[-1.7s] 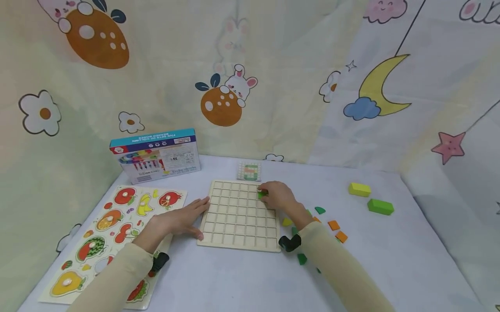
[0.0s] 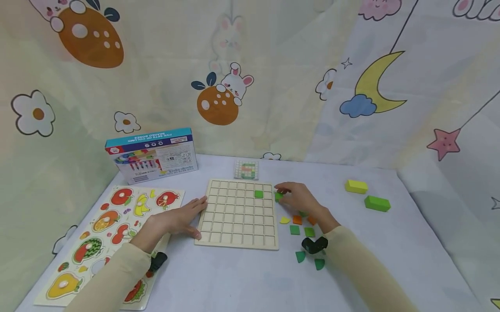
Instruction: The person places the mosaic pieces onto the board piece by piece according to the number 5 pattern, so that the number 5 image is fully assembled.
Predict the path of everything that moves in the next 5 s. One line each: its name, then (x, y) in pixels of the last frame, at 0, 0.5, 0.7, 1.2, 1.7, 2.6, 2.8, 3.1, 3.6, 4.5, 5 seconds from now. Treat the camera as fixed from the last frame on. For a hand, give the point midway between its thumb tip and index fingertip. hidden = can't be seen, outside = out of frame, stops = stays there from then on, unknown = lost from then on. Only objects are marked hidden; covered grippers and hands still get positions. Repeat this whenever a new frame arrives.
light green square tile: (279, 196) (249, 192) stops
light green square tile: (303, 214) (303, 214) (303, 214) (303, 214) (303, 214) (288, 204) (266, 195) (245, 192) stops
right hand: (278, 195) (247, 191) (248, 192) (250, 192) (293, 198) (287, 202) (265, 194) (242, 191) (238, 192) (303, 216) (313, 203)

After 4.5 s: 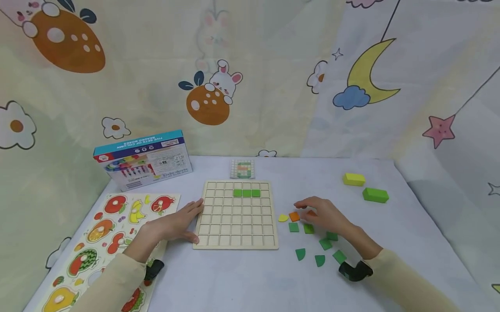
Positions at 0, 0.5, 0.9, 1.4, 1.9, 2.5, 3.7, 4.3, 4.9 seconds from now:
dark green quarter-circle tile: hidden hidden (315, 201) (250, 190) (228, 191) stops
orange square tile: (295, 217) (295, 217) (295, 217) (295, 217) (295, 217) (295, 217) (294, 216) (245, 199) (228, 199)
right hand: (300, 213) (310, 199) (313, 201) (249, 192) (225, 192) (225, 193) (294, 216) (244, 198) (227, 199)

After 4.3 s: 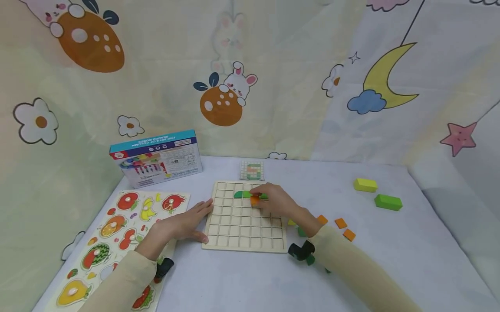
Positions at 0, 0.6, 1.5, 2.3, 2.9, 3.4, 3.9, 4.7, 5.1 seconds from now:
orange square tile: (255, 201) (238, 201) stops
orange square tile: (322, 219) (322, 219) (322, 219) (317, 213) (245, 207) (237, 210) stops
right hand: (254, 200) (237, 200) (314, 208) (317, 212) (243, 207) (234, 211) (252, 207) (339, 223) (335, 219)

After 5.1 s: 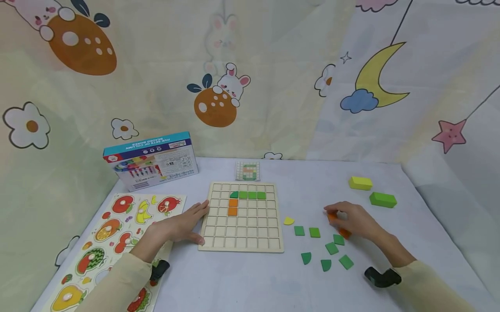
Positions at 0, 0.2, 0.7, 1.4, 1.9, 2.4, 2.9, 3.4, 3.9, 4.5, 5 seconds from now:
orange square tile: (332, 216) (313, 207) (247, 207) (241, 211) stops
orange square tile: (345, 233) (345, 233) (345, 233) (345, 233) (345, 233) (345, 232) (345, 231) (305, 216) (252, 212) stops
right hand: (330, 217) (310, 211) (243, 211) (238, 212) (255, 209) (336, 223) (347, 232) (305, 217) (251, 212) (252, 211) (287, 217)

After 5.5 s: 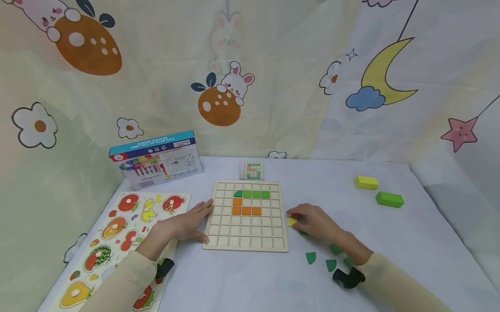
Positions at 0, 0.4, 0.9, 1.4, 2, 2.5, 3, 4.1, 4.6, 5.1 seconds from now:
yellow quarter-circle tile: (292, 221) (296, 211) (297, 210) (273, 207) (265, 211) stops
green square tile: (304, 230) (304, 230) (304, 230) (304, 230) (304, 230) (304, 230) (303, 225) (266, 220) stops
right hand: (292, 223) (297, 211) (295, 209) (271, 209) (263, 211) (302, 222) (303, 225) (268, 219) (319, 215) (346, 239)

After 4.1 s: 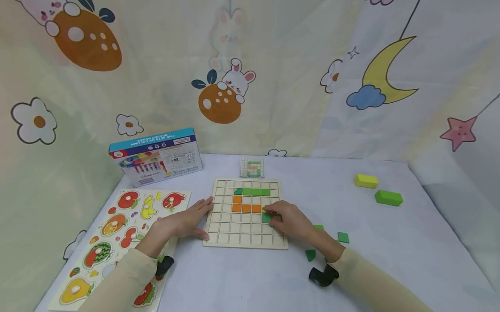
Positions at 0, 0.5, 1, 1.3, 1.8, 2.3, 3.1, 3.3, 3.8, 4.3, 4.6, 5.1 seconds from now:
green square tile: (343, 237) (343, 237) (344, 236) (328, 227) (269, 228) (266, 228) (267, 228) (267, 228) (267, 228) hidden hidden hidden
dark green quarter-circle tile: (310, 255) (310, 255) (310, 255) (310, 255) (310, 255) (310, 255) (310, 255) (311, 255) (306, 247) (265, 237) stops
right hand: (269, 217) (319, 213) (345, 237) (328, 227) (269, 229) (265, 230) (310, 241) (307, 258) (301, 249) (259, 240) stops

